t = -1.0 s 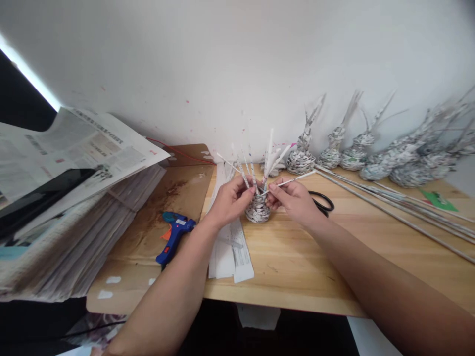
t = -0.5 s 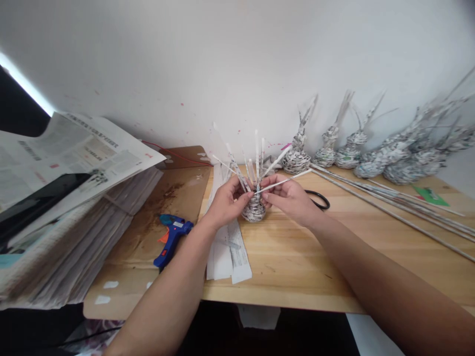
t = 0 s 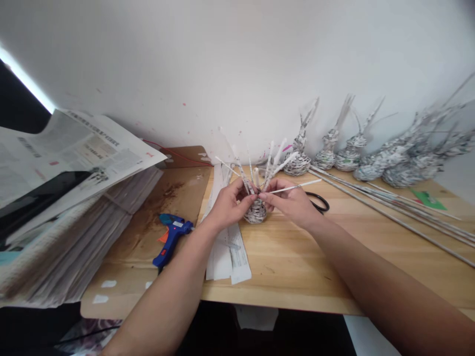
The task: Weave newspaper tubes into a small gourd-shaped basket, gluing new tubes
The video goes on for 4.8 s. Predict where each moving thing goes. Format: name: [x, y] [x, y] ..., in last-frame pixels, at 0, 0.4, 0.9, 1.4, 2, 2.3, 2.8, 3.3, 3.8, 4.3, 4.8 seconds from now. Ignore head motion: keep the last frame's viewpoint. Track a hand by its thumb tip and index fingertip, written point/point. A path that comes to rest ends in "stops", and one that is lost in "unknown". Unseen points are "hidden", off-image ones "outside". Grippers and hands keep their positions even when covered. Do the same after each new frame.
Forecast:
small woven newspaper basket with upright spokes: [255, 208] [255, 208] [255, 208] [255, 208] [255, 208] [255, 208] [256, 208] [259, 206] [261, 206] [258, 207] [266, 208]
left hand: [257, 196]/[255, 193] [257, 196]/[255, 193] [260, 197]/[259, 194] [261, 196]/[259, 195] [259, 196]/[263, 197] [261, 199]/[263, 197] [264, 199]/[258, 189] [269, 203]/[256, 187] [273, 207]/[258, 193] [263, 199]/[256, 193] [269, 201]/[258, 186]
right hand: [258, 198]/[265, 194] [257, 196]/[263, 193] [262, 193]/[267, 191] [265, 191]/[265, 190] [262, 188]/[276, 183] [263, 185]/[279, 181] [264, 185]/[283, 184] [265, 187]/[278, 185] [269, 190]/[269, 188] [255, 196]/[258, 192] [269, 195]/[260, 188]

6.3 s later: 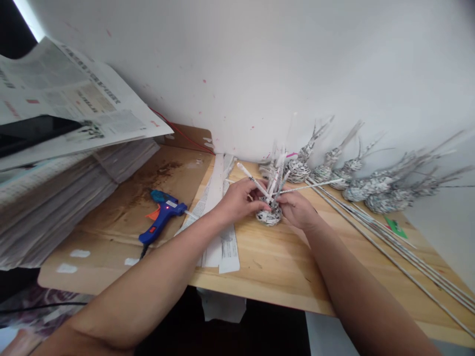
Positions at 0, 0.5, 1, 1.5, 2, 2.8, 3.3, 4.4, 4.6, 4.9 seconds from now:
left hand: [271, 207]/[265, 198] [265, 197]/[260, 197] [263, 195]/[263, 196] [264, 193]/[264, 193] [264, 193]/[260, 198] [270, 204]/[268, 204] [270, 203]/[272, 201] [266, 196]/[264, 196] [263, 192]/[262, 194] [262, 192]/[260, 197]
right hand: [273, 198]/[266, 190] [268, 189]/[268, 188] [272, 193]/[268, 193] [273, 193]/[273, 193] [273, 203]/[270, 198] [273, 197]/[276, 202] [273, 194]/[276, 196] [265, 190]/[272, 193] [265, 193]/[268, 189] [267, 190]/[272, 191]

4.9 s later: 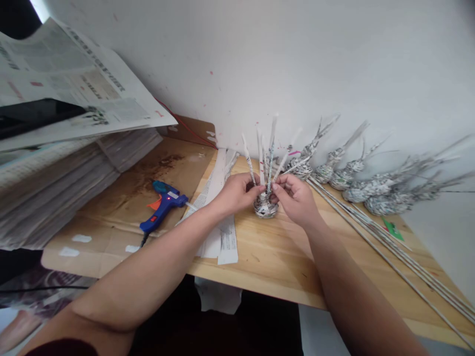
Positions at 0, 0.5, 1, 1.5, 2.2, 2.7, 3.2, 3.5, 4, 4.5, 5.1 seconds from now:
small woven newspaper basket with upright spokes: [266, 204] [264, 203] [265, 204] [265, 201] [255, 205] [244, 214] [119, 281] outside outside outside outside
blue hot glue gun: [166, 201] [166, 201] [166, 201] [166, 201] [166, 201] [166, 201] [166, 201] [166, 201] [162, 197] [165, 263] outside
left hand: [264, 188]/[262, 192] [262, 187]/[260, 193] [265, 186]/[266, 188] [263, 186]/[265, 187] [264, 185]/[258, 188] [256, 193]/[250, 198] [119, 239]/[133, 238] outside outside outside outside
right hand: [268, 185]/[274, 187] [268, 198]/[269, 193] [267, 192]/[270, 194] [267, 192]/[271, 188] [263, 193]/[267, 189] [254, 202]/[263, 192] [175, 252]/[191, 237] [164, 235]/[182, 244] [153, 208]/[162, 218] [142, 304]/[155, 268] unknown

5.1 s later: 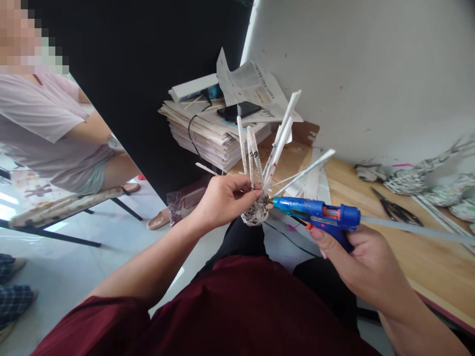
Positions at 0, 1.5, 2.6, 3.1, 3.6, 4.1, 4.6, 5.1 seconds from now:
small woven newspaper basket with upright spokes: [256, 208] [252, 203] [235, 193] [224, 188] [257, 204] [276, 217] [282, 221] [282, 221]
blue hot glue gun: [327, 217] [313, 219] [316, 194] [298, 179] [288, 169] stops
left hand: [261, 193]/[261, 196] [261, 196]/[263, 197] [235, 178]/[237, 178] [224, 169]/[224, 171] [260, 187]/[261, 187] [283, 199]/[285, 199] [290, 201]/[290, 202] [290, 201]/[291, 203]
right hand: [310, 228]/[305, 233] [303, 230]/[295, 216] [301, 202]/[304, 203] unknown

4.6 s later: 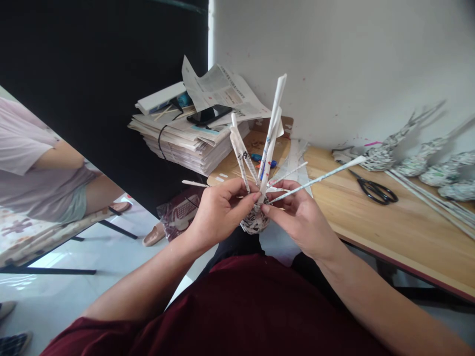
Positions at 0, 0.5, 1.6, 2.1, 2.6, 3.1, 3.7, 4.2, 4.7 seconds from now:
small woven newspaper basket with upright spokes: [255, 216] [255, 216] [258, 215] [246, 216] [251, 224] [253, 229] [267, 218] [264, 217] [260, 216]
left hand: [259, 196]/[260, 196] [259, 195]/[261, 197] [262, 194]/[262, 196] [252, 186]/[248, 188] [252, 192]/[253, 190] [262, 195]/[263, 192] [273, 212]/[263, 198] [268, 210]/[265, 201] [264, 209]/[261, 204]
right hand: [261, 205]/[273, 188] [261, 203]/[273, 187] [260, 203]/[273, 185] [275, 205]/[272, 196] [267, 218]/[272, 206] [263, 219]/[269, 207] [273, 211]/[282, 201] [269, 214]/[280, 203] [265, 211]/[277, 201]

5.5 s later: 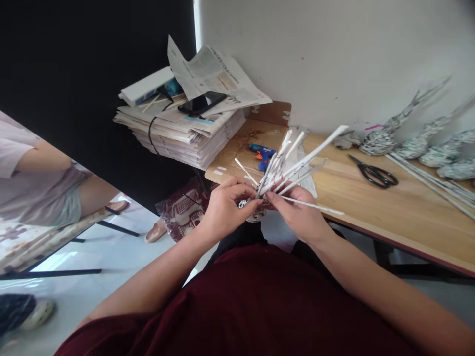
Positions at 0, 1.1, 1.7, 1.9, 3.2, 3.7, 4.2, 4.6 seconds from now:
small woven newspaper basket with upright spokes: [254, 206] [266, 186] [273, 176] [271, 174] [236, 170] [238, 170] [255, 162] [259, 164]
blue hot glue gun: [265, 155] [265, 155] [265, 155] [265, 155] [265, 155] [268, 152] [316, 155] [312, 174]
left hand: [260, 201]/[259, 201] [271, 185]/[268, 175] [274, 168]/[274, 167] [271, 165]/[271, 163] [232, 156]/[227, 159] [233, 156]/[228, 161] [258, 152]/[250, 156] [265, 153]/[260, 157]
right hand: [263, 193]/[266, 191] [274, 164]/[278, 167] [276, 155]/[283, 160] [277, 152]/[283, 155] [268, 158]/[270, 163] [260, 157]/[268, 161] [302, 161]/[300, 161] [301, 181]/[301, 197]

